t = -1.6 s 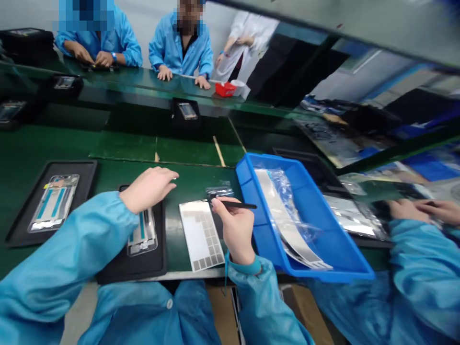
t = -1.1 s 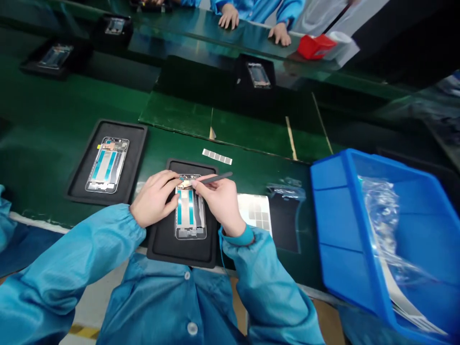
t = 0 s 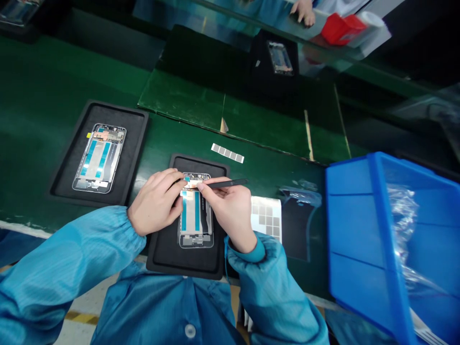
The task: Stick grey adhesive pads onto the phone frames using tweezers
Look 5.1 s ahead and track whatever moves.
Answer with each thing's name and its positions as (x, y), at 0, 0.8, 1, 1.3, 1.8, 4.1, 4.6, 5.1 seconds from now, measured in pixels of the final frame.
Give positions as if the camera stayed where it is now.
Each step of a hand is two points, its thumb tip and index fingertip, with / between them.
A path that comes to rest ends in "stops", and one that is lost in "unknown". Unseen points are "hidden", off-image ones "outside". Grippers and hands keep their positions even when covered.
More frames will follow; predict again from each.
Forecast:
black tweezers: (222, 184) (263, 208) (254, 237) (253, 244) (261, 261) hidden (312, 296) outside
black tray with phone frame: (191, 216) (191, 216) (191, 216) (189, 216) (96, 156) (93, 151) stops
black tray with phone frame and white tag: (277, 59) (277, 59) (277, 59) (277, 59) (277, 59) (277, 214) (249, 229) (195, 239)
left hand: (180, 196)/(189, 185) (185, 203)/(188, 185) (165, 213)/(158, 193) (157, 211)/(159, 184) (51, 145)/(45, 123) (208, 209)/(202, 185) (200, 171)/(187, 170) (223, 188)/(229, 177)
right hand: (198, 183)/(201, 184) (233, 198)/(235, 194) (227, 228)/(229, 223) (226, 234)/(226, 225) (233, 255)/(229, 245) unknown

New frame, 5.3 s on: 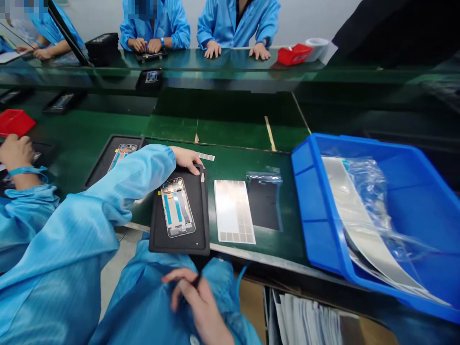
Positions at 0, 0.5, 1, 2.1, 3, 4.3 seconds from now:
black tweezers: (195, 282) (266, 247) (254, 242) (254, 241) (226, 238) (196, 189)
grey adhesive pad: hidden hidden hidden hidden (189, 235) (172, 194)
left hand: (196, 169)/(203, 165) (226, 224)/(237, 214) (222, 225)/(237, 214) (224, 223)/(236, 214) (187, 230)/(188, 230) (172, 231)/(174, 225)
right hand: (182, 274)/(168, 277) (244, 244)/(244, 242) (236, 239)/(238, 235) (237, 238)/(237, 236) (204, 235)/(207, 234) (180, 191)/(185, 190)

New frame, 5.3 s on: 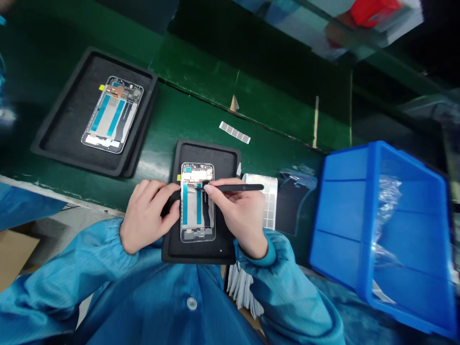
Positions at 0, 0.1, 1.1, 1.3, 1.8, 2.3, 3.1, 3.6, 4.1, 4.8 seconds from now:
black tweezers: (234, 188) (234, 188) (233, 188) (233, 188) (232, 188) (233, 187) (232, 189) (231, 188) (230, 189) (255, 224)
left hand: (175, 200)/(178, 188) (175, 200)/(178, 188) (176, 200)/(178, 188) (175, 200)/(178, 188) (175, 201)/(178, 188) (175, 200)/(178, 188) (175, 201)/(178, 188) (175, 200)/(178, 188) (182, 203)/(187, 186) (183, 206)/(196, 190)
right hand: (206, 186)/(209, 184) (206, 186)/(209, 184) (206, 186)/(209, 185) (206, 186)/(208, 185) (205, 185)/(208, 185) (206, 185)/(208, 185) (205, 186)/(208, 184) (206, 186)/(208, 185) (205, 186)/(207, 185) (225, 215)/(228, 212)

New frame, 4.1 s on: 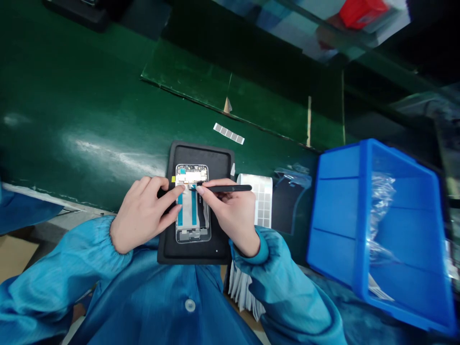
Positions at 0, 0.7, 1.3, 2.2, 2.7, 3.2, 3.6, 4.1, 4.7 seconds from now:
black tweezers: (224, 189) (247, 223) (286, 261) (363, 218) (357, 213) (373, 214) (264, 194) (227, 182) (227, 181)
left hand: (177, 204)/(182, 187) (178, 207)/(191, 191) (184, 214)/(191, 197) (306, 182)/(302, 181) (309, 183)/(303, 182) (294, 177)/(296, 165) (201, 160)/(206, 152) (176, 198)/(183, 184) (175, 198)/(184, 184)
right hand: (200, 186)/(202, 186) (219, 215)/(222, 212) (259, 247)/(264, 245) (348, 205)/(349, 200) (338, 201)/(344, 197) (349, 197)/(349, 195) (235, 191)/(234, 192) (201, 180)/(204, 181) (199, 179)/(202, 180)

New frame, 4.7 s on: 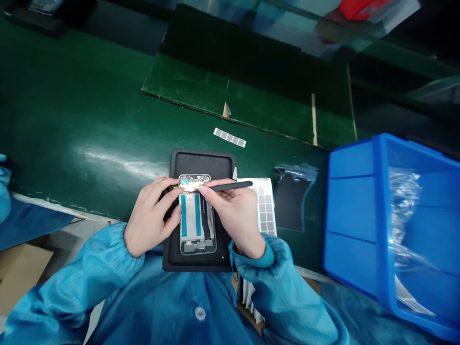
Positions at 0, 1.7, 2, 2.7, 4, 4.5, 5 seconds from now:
black tweezers: (227, 186) (295, 231) (286, 239) (350, 242) (364, 210) (374, 210) (244, 197)
black tray with phone frame and white tag: (199, 211) (131, 160) (108, 138) stops
left hand: (177, 205)/(185, 190) (106, 158)/(107, 146) (84, 124)/(77, 105) (288, 183)/(294, 168) (309, 183)/(302, 182) (294, 176)/(292, 157) (180, 204)/(186, 195)
right hand: (199, 186)/(203, 186) (273, 218)/(270, 212) (266, 231)/(267, 225) (324, 225)/(326, 219) (339, 196)/(344, 192) (343, 194)/(344, 192) (217, 199)/(218, 198)

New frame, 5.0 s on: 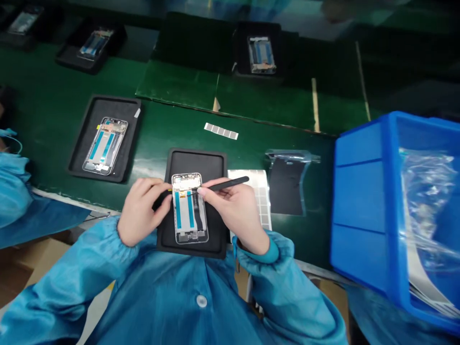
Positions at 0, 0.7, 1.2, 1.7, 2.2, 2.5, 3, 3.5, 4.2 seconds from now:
black tweezers: (224, 184) (206, 175) (207, 175) (207, 177) (211, 178) (295, 210) (286, 250) (286, 253) (317, 264)
left hand: (168, 194)/(174, 186) (172, 202)/(177, 189) (172, 202)/(176, 189) (172, 202)/(176, 188) (176, 204)/(181, 190) (181, 205)/(186, 189) (248, 228)/(244, 226) (245, 229)/(245, 224) (244, 225)/(255, 223)
right hand: (198, 187)/(201, 187) (185, 179)/(190, 180) (186, 180)/(190, 181) (186, 181)/(190, 182) (194, 180)/(196, 180) (264, 201)/(270, 197) (260, 243)/(263, 240) (259, 246)/(262, 243) (275, 250)/(281, 248)

